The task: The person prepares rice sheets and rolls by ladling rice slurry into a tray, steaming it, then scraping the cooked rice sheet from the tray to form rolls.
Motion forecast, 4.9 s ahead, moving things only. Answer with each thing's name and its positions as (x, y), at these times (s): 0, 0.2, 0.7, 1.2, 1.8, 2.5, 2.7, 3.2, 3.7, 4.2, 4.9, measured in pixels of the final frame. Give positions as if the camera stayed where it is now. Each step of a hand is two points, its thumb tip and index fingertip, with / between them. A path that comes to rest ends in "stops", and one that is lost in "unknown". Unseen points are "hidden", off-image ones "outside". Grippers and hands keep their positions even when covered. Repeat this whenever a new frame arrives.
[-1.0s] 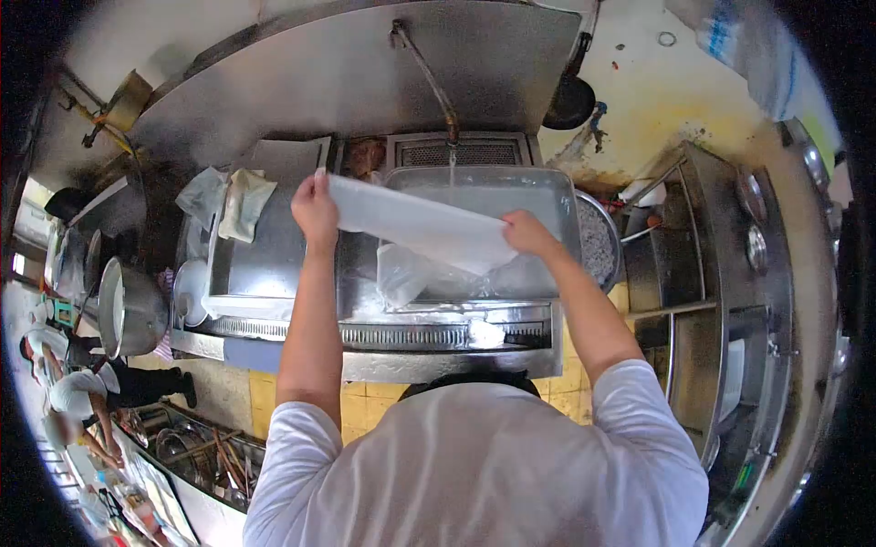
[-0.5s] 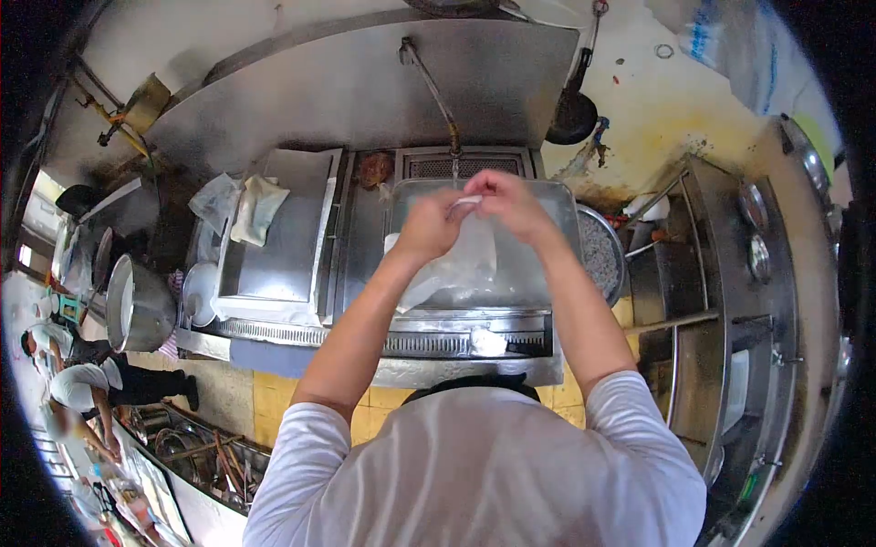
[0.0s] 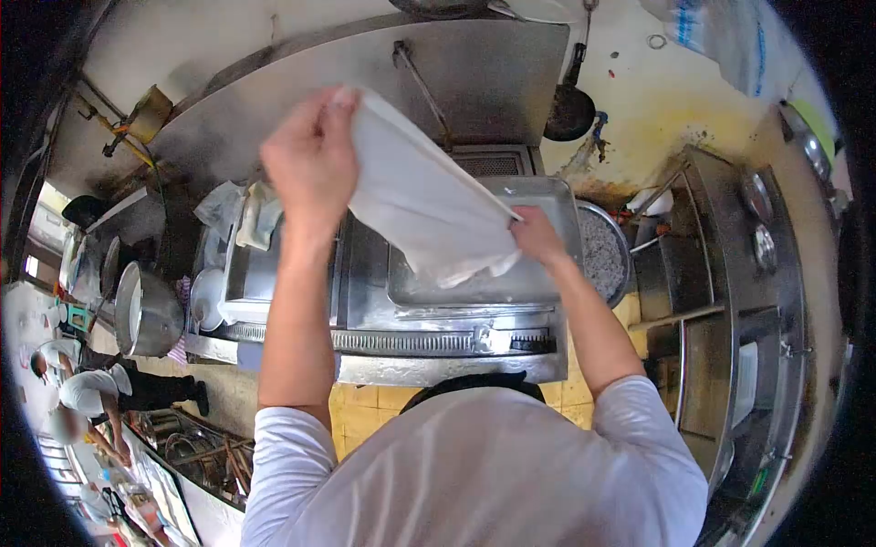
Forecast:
wet white cloth: (427, 208) (458, 248) (459, 263) (455, 271) (467, 277) (456, 264) (441, 236) (445, 238) (450, 254) (511, 234) (487, 259)
left hand: (348, 95)/(348, 83) (446, 180)/(450, 173) (430, 194)/(438, 183) (437, 197)/(440, 186) (448, 253)/(446, 250) (435, 183)/(435, 180) (348, 173)/(351, 169) (359, 178)/(358, 176) (414, 187)/(411, 183) (455, 243)/(446, 255) (339, 224)/(341, 227)
right hand: (510, 227)/(500, 217) (489, 206)/(479, 192) (452, 210)/(438, 198) (443, 210)/(435, 197) (513, 254)/(514, 251) (445, 212)/(439, 210) (500, 223)/(495, 218) (490, 206)/(483, 204) (488, 215)/(486, 211) (557, 157)/(558, 165) (624, 217)/(621, 220)

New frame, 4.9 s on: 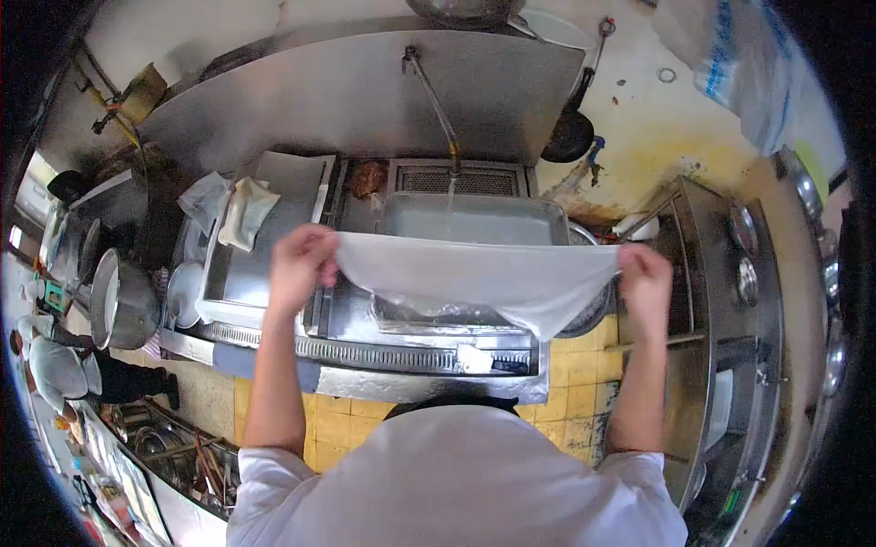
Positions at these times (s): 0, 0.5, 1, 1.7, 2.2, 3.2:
wet white cloth: (476, 279) (480, 245) (478, 252) (467, 247) (467, 247) hidden
left hand: (333, 238)/(335, 240) (427, 275)/(429, 246) (393, 300)/(391, 295) (456, 258)/(447, 247) (365, 440)/(360, 435) (268, 529)/(269, 526)
right hand: (623, 253)/(620, 256) (518, 283)/(519, 255) (539, 315)/(541, 311) (499, 308)/(496, 304) (439, 205)/(440, 211) (250, 501)/(250, 496)

